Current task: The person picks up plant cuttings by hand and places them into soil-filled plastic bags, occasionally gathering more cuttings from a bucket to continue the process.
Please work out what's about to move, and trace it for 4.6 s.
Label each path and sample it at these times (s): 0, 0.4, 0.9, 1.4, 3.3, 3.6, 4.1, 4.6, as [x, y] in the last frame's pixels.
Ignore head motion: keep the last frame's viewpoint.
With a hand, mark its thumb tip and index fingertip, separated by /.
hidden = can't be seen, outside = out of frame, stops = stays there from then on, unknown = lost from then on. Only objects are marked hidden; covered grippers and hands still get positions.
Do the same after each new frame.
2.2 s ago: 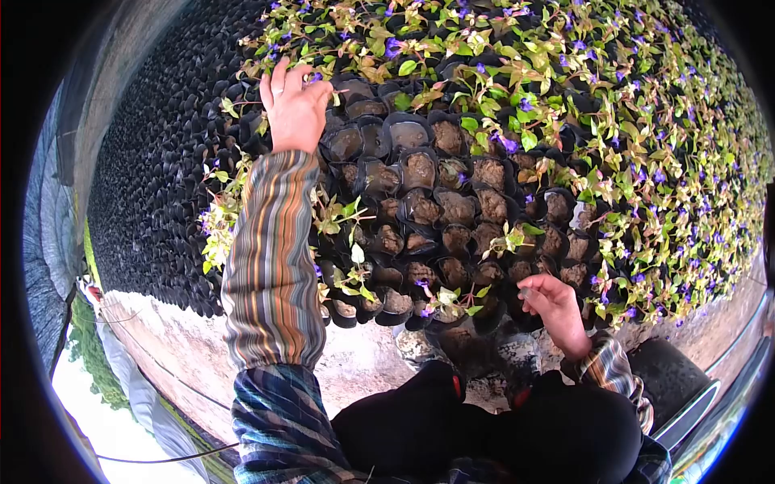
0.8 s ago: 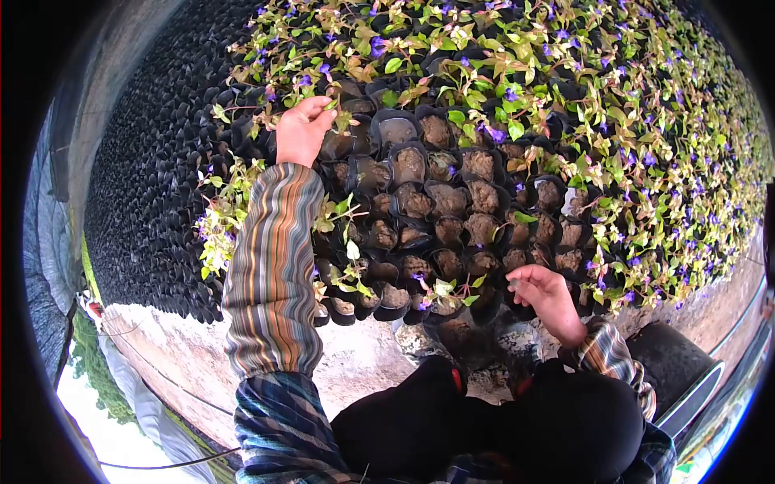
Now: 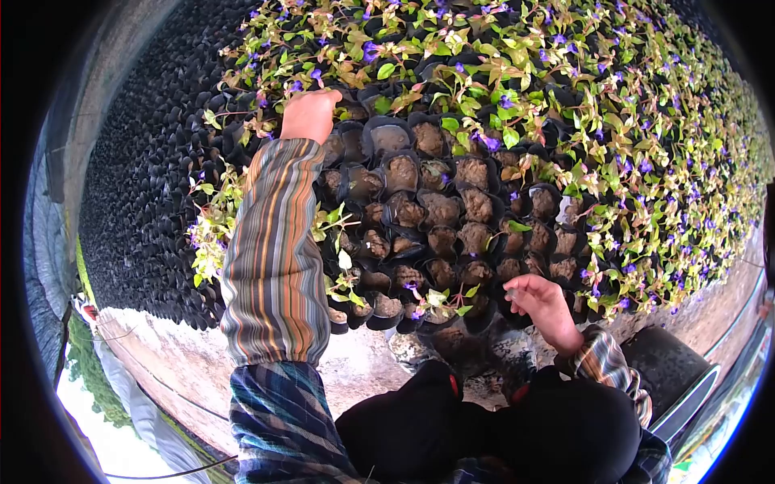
yellow-green leafy cutting: [343, 82] [342, 107] hidden hidden hidden hidden hidden hidden
forked cutting with yellowish leaves: [334, 221] [334, 221] [350, 204] [384, 208] stops
small pale-stemmed cutting: hidden hidden hidden [341, 209] hidden [293, 135] [274, 108] hidden
left hand: [324, 107]/[338, 94] [324, 168]/[323, 158] [337, 206]/[331, 206] [334, 199]/[330, 195] [305, 145]/[310, 136] [286, 135]/[282, 132] [277, 127]/[278, 128] [297, 121]/[288, 111]
right hand: [514, 292]/[506, 288] [512, 290]/[506, 287] [503, 296]/[497, 292] [510, 296]/[502, 292] outside/[574, 480] [543, 451]/[568, 422] [554, 432]/[568, 396] [540, 431]/[550, 394]

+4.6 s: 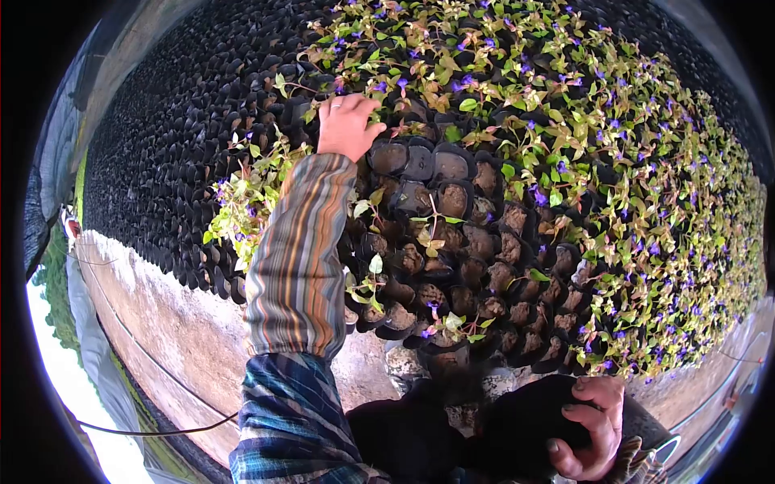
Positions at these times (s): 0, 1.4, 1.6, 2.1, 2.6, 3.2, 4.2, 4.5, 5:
small red-stemmed cutting: [369, 206] [369, 206] [369, 206] [369, 206] [369, 206] [369, 206] [369, 206] [369, 206] [380, 193]
left hand: [374, 120]/[369, 107] [337, 129]/[326, 129] [347, 131]/[331, 126] [351, 143]/[337, 115] [339, 123]/[341, 111] [382, 136]/[388, 127] [344, 154]/[336, 143] [345, 159]/[340, 136] [365, 187]/[367, 181]
right hand: [554, 441]/[570, 407] [550, 437]/[555, 416] [546, 436]/[551, 414] [550, 434]/[556, 413] [552, 435]/[557, 416] [539, 441]/[548, 419] [534, 441]/[540, 423] stops

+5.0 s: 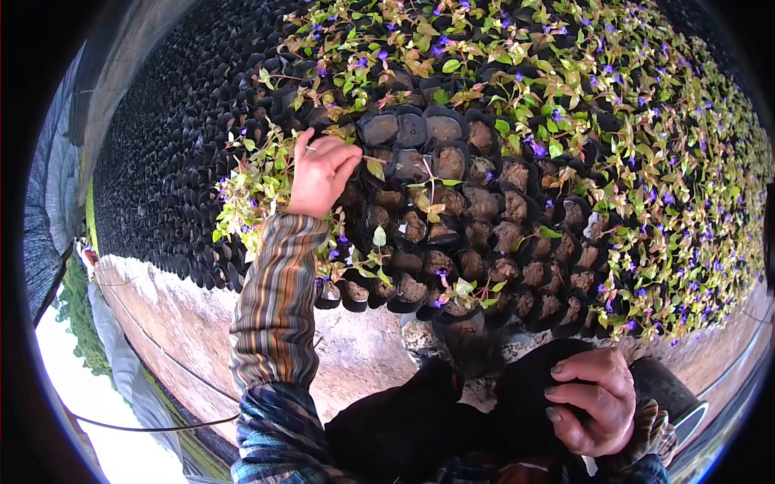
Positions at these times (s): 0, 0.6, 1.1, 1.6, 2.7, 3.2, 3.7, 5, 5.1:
forked cutting with yellowish leaves: [430, 191] [430, 191] [445, 194] [377, 110] [408, 129] stops
small red-stemmed cutting: [372, 163] [379, 111] hidden hidden hidden hidden hidden hidden hidden
cutting with a pale pointed leaf: [372, 257] [372, 257] [372, 257] [372, 257] [378, 259] [424, 96] hidden hidden hidden
branched cutting with purple flower: [466, 292] [466, 292] [466, 292] [466, 292] [466, 292] [466, 292] [466, 292] [477, 214] [502, 222]
left hand: [356, 160]/[357, 153] [376, 128]/[376, 121] [429, 199]/[443, 193] [393, 115]/[388, 100] [375, 257]/[368, 246] [414, 101]/[421, 94] [431, 89]/[430, 91] [479, 222]/[488, 220] [495, 234]/[506, 232]
right hand: [549, 415]/[555, 396] [546, 411]/[553, 390] [548, 412]/[551, 396] [555, 408]/[559, 390] [558, 410]/[564, 391] [562, 408]/[567, 390] [575, 396]/[579, 381] [580, 292]/[584, 264] [548, 238]/[547, 216]

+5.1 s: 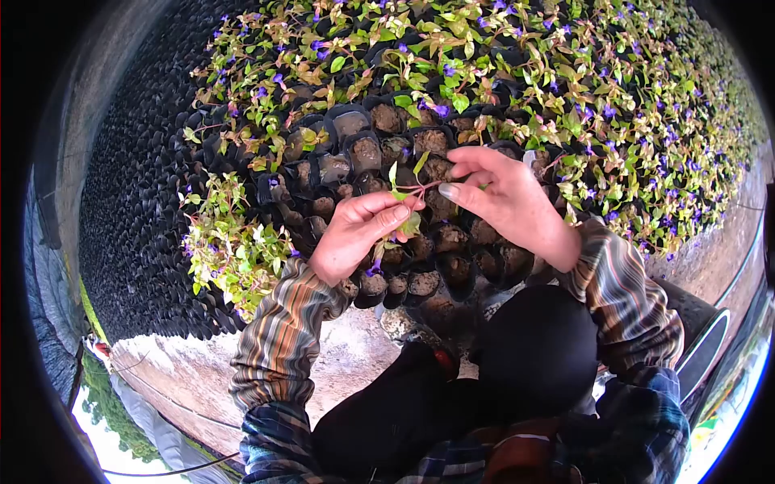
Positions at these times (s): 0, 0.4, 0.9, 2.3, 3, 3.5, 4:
branched cutting with purple flower: [408, 194] [408, 203] [451, 160] hidden hidden hidden hidden
bunch of flowering cuttings: hidden hidden hidden hidden [279, 273] [323, 234] [384, 234]
left hand: [400, 208]/[416, 202] [390, 202]/[396, 195] [328, 126]/[333, 95] [381, 112]/[375, 112] [270, 264]/[255, 241] [289, 257]/[290, 245] [408, 294]/[384, 257]
right hand: [450, 194]/[446, 173] [426, 199]/[431, 197] [463, 162]/[464, 165] [470, 165]/[466, 156] [418, 230]/[413, 226] [433, 247]/[427, 237] [434, 275]/[430, 258]

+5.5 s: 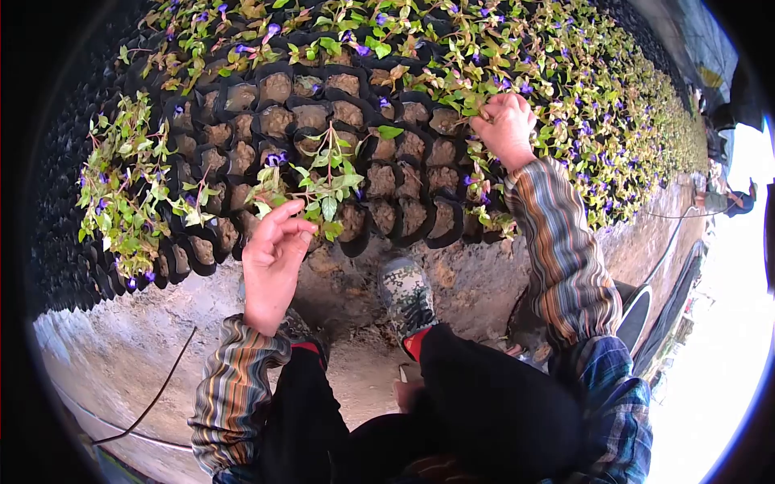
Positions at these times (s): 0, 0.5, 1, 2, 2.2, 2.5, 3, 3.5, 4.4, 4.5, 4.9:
thin-stemmed cutting: [473, 113] [451, 112] hidden hidden hidden hidden hidden hidden hidden hidden hidden
long cutting with pale leaves: [329, 150] [329, 150] [384, 124] [443, 128] [435, 108] [417, 85] hidden hidden hidden hidden hidden
small cutting with cream leaves: [196, 206] [196, 206] [196, 206] [196, 206] [196, 206] [196, 206] [196, 206] [196, 206] [187, 204] [190, 189] [461, 120]
left hand: [307, 233]/[301, 201] [311, 243]/[310, 216] [304, 245]/[305, 224] [307, 293]/[312, 282] [300, 314]/[304, 306] [310, 318]/[313, 310] [302, 313]/[304, 303] [298, 308]/[300, 301] [298, 308]/[298, 298] [298, 309]/[298, 298] [297, 302]/[299, 297]
right hand: [471, 124]/[478, 114] [449, 127]/[462, 107] [394, 134]/[392, 134] [442, 125]/[440, 120] [433, 113]/[436, 104] [440, 91]/[440, 92] [426, 97]/[429, 98] [410, 112]/[397, 82] [193, 200]/[193, 195] [195, 191]/[196, 185] [469, 124]/[466, 129]

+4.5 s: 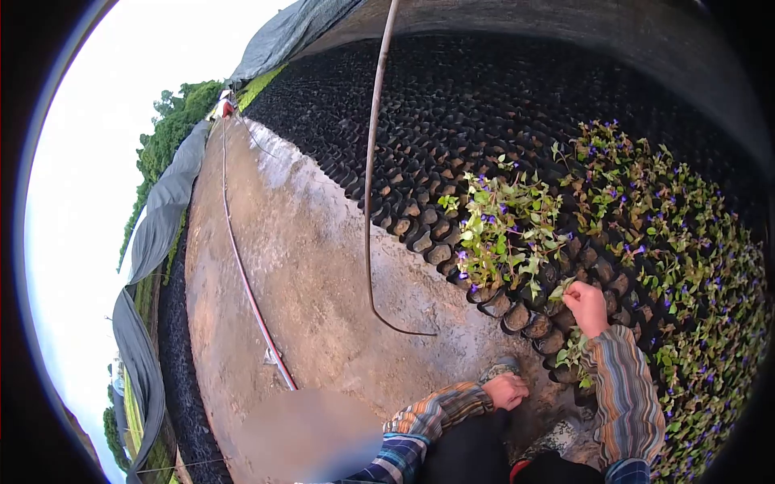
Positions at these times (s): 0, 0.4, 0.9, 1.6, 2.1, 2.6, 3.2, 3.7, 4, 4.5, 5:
small cutting with cream leaves: [561, 292] [674, 375] [668, 382] hidden hidden hidden hidden hidden hidden hidden hidden
cutting with broad green leaves: [609, 363] [609, 363] [609, 363] [631, 366] [666, 357] [661, 362] [661, 362] [661, 362] [661, 362] hidden hidden
small lime-green cutting: hidden [583, 376] [583, 376] [583, 376] [583, 376] [584, 366] [643, 408] [635, 418] [636, 414] hidden hidden
reddish-brown cutting: hidden hidden hidden hidden hidden hidden hidden hidden hidden [586, 358] [625, 410]
right hand: [568, 298]/[570, 296] [676, 380]/[673, 382] [650, 389]/[653, 392] [635, 377]/[638, 374] [651, 379]/[650, 378] [588, 376]/[589, 371] [646, 416]/[651, 413] [640, 417]/[641, 412] [646, 412]/[644, 408] [590, 364]/[595, 360] [627, 420]/[627, 419]

